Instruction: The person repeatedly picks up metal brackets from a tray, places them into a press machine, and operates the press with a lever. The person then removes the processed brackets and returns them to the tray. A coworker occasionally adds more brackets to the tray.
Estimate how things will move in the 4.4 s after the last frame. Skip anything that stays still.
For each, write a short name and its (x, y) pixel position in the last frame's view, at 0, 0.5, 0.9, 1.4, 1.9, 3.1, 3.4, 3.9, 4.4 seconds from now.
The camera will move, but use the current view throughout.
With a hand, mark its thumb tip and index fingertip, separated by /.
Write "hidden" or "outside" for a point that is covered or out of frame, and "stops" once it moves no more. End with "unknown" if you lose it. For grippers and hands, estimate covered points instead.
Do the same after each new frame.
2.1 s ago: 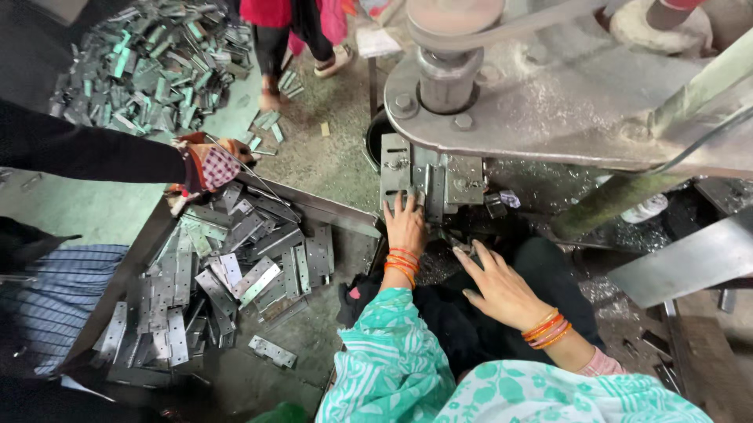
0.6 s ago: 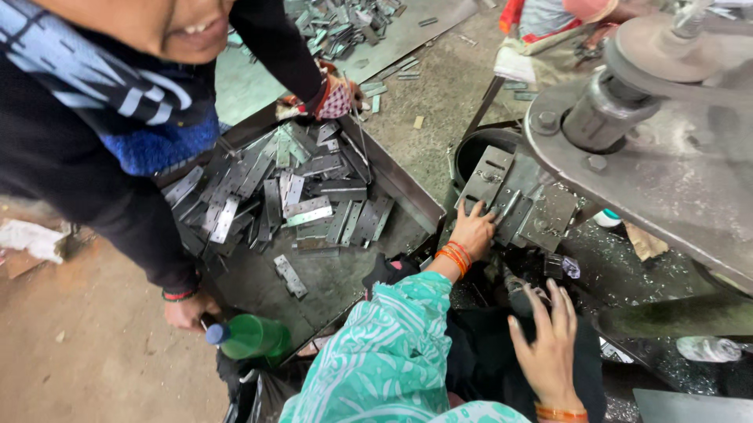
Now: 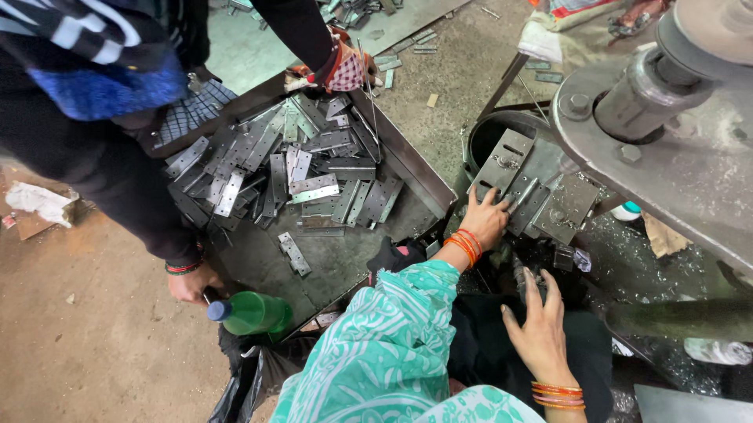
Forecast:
steel hinge bracket: (525, 200) (517, 202) (507, 204) (509, 204) (513, 200) (521, 194) (523, 189) (529, 182) (536, 180)
bent metal lever handle: (525, 280) (517, 268) (512, 257) (513, 262) (510, 267) (509, 283) (498, 304) (513, 284) (521, 273)
left hand: (497, 229)/(502, 218) (493, 226)/(498, 215) (488, 230)/(497, 206) (488, 229)/(496, 211) (490, 225)/(494, 215) (501, 214)/(502, 206) (504, 211)/(506, 200) (516, 207)/(515, 197) (515, 206)/(524, 195)
right hand: (504, 309)/(528, 269) (494, 301)/(519, 266) (489, 295)/(511, 264) (499, 291)/(518, 264) (498, 292)/(519, 266) (498, 307)/(506, 281) (487, 339)/(489, 305) (502, 302)/(509, 283) (505, 298)/(518, 271)

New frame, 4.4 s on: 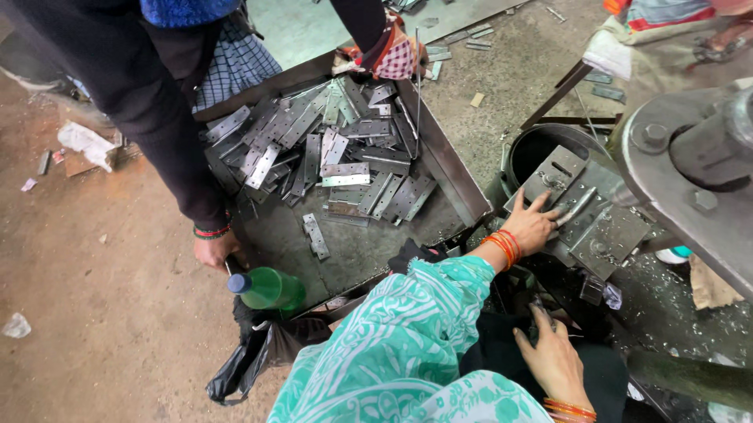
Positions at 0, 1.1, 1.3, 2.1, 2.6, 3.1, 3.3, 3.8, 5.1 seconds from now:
steel hinge bracket: (576, 209) (575, 209) (575, 209) (578, 211) (572, 221) (570, 226) (568, 221) (566, 229) (569, 231)
bent metal lever handle: (540, 310) (540, 307) (540, 307) (542, 305) (519, 327) (525, 324) (524, 324) (518, 334) (507, 352)
left hand: (547, 233)/(559, 223) (546, 235)/(557, 223) (543, 235)/(558, 223) (546, 238)/(557, 225) (541, 243)/(551, 233) (544, 245)/(555, 228) (540, 248)/(536, 241) (545, 253)/(545, 238) (533, 256)/(538, 242)
right hand: (517, 332)/(536, 304) (530, 335)/(518, 301) (627, 368)/(636, 331) (518, 315)/(549, 286) (500, 339)/(529, 313) (505, 339)/(533, 317) (502, 342)/(531, 320) (499, 351)/(527, 326) (488, 360)/(519, 333)

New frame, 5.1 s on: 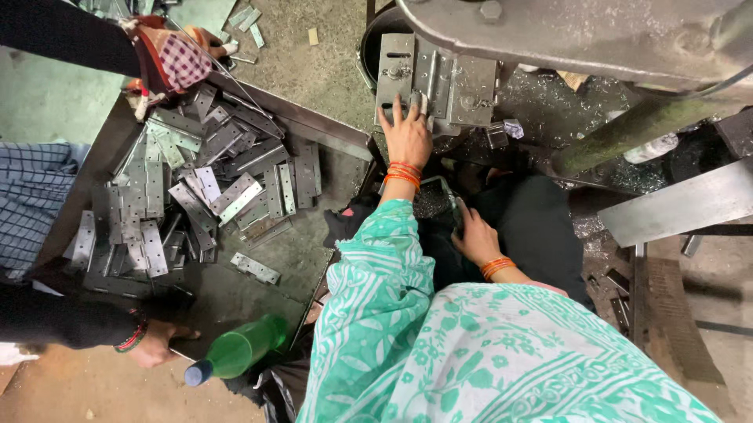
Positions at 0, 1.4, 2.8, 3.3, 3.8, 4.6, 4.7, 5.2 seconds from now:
steel hinge bracket: (435, 82) (429, 58) (444, 61) (444, 61) (444, 61) (444, 61) (444, 61) hidden
steel hinge bracket: (309, 169) (309, 169) (312, 157) (335, 183) (346, 191) (444, 110) (440, 108) (442, 81)
bent metal lever handle: (458, 214) (454, 180) (455, 176) (458, 181) (461, 191) stops
left hand: (425, 124)/(421, 110) (435, 97)/(425, 89) (335, 175)/(317, 167) (343, 208)/(337, 197) (321, 195)/(317, 190) (426, 140)/(426, 113) (439, 146)/(425, 122) (441, 133)/(433, 120)
right hand: (451, 230)/(458, 193) (450, 205)/(459, 169) (457, 204)/(460, 171) (458, 209)/(460, 175) (458, 218)/(461, 186) (460, 218)/(463, 182) stops

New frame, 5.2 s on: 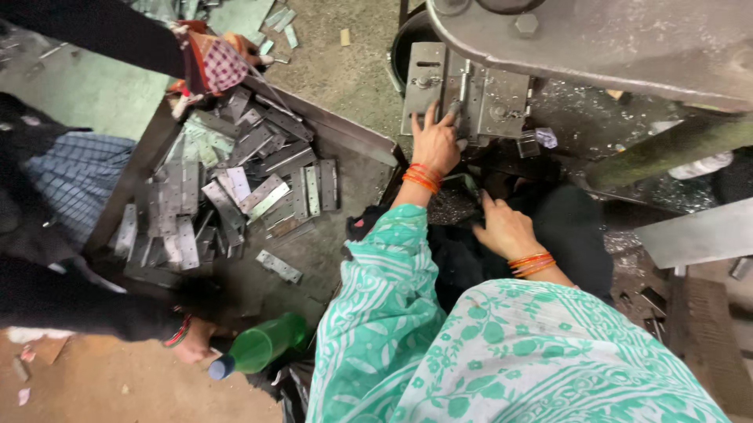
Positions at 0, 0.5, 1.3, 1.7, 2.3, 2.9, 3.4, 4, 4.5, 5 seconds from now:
steel hinge bracket: (465, 92) (460, 91) (461, 87) (461, 95) (462, 83) (468, 67) (467, 72) stops
bent metal lever handle: (480, 200) (476, 205) (478, 211) (480, 201) (479, 210) (480, 208) (481, 199) (482, 206) (479, 218) (484, 213)
left hand: (463, 144)/(455, 129) (453, 145)/(448, 135) (457, 119)/(452, 113) (458, 126)/(453, 123) (460, 117)/(457, 113) (466, 102)/(464, 98) (464, 111)/(462, 97) (474, 118)/(462, 115) (467, 100)/(457, 98) (470, 102)/(460, 87)
right hand: (477, 229)/(485, 189) (473, 236)/(481, 196) (475, 233)/(482, 196) (479, 228)/(486, 190) (476, 233)/(482, 191) (476, 225)/(481, 192) (478, 227)/(483, 191) (482, 232)/(485, 197) (474, 236)/(471, 207) (483, 242)/(483, 211)

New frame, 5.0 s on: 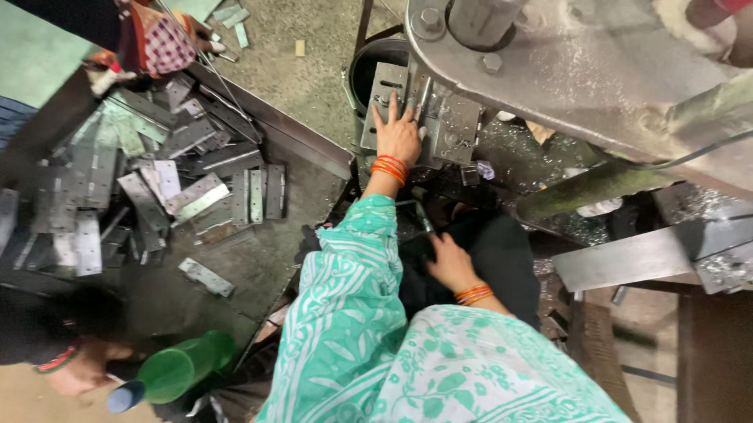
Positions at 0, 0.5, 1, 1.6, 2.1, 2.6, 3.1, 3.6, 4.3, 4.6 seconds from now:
steel hinge bracket: (425, 101) (418, 137) (415, 151) (418, 166) (412, 153) (410, 149) (414, 134) (417, 124) (415, 131) (418, 131)
bent metal lever handle: (429, 233) (427, 222) (421, 226) (428, 224) (428, 224) (428, 224) (429, 215) (427, 220) (428, 204) (425, 217)
left hand: (424, 127)/(415, 113) (409, 178)/(403, 178) (402, 181)/(399, 176) (393, 157)/(390, 150) (390, 145)/(378, 126) (413, 192)/(402, 144) (414, 174)/(405, 146) (415, 160)/(411, 155) (410, 163)/(407, 147) (412, 170)/(405, 153)
right hand: (426, 260)/(428, 231) (426, 251)/(428, 225) (418, 253)/(424, 237) (435, 206)/(445, 185) (436, 181)/(439, 169) (428, 187)/(428, 169) (422, 227)/(427, 199) (426, 237)/(431, 210) (424, 231)/(430, 196) (422, 243)/(430, 205)

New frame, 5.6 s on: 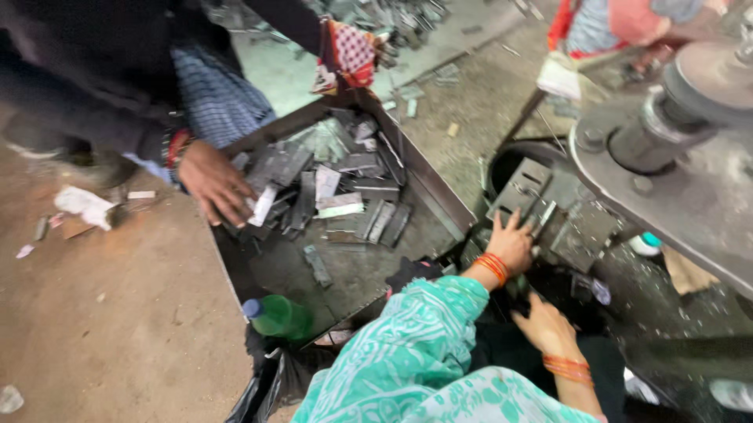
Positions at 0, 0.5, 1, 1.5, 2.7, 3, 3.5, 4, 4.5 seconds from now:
steel hinge bracket: (544, 222) (547, 225) (550, 225) (547, 225) (548, 233) (538, 237) (531, 236) (529, 237) (544, 229)
bent metal lever handle: (526, 296) (529, 299) (542, 309) (542, 318) (553, 332) (541, 331) (531, 336) (529, 334) (535, 310)
left hand: (535, 251)/(531, 236) (537, 249)/(533, 237) (541, 248)/(534, 236) (539, 247)/(543, 227) (531, 259)/(537, 239) (518, 263)/(530, 239) (512, 261)/(521, 243) (507, 261)/(519, 244) (527, 258)/(537, 232)
right hand: (513, 315)/(531, 294) (519, 319)/(536, 291) (561, 334)/(563, 307) (537, 337)/(556, 285) (532, 374)/(555, 331) (515, 378)/(543, 336) (501, 387)/(532, 341) (500, 386)/(533, 341) (536, 329)/(540, 302)

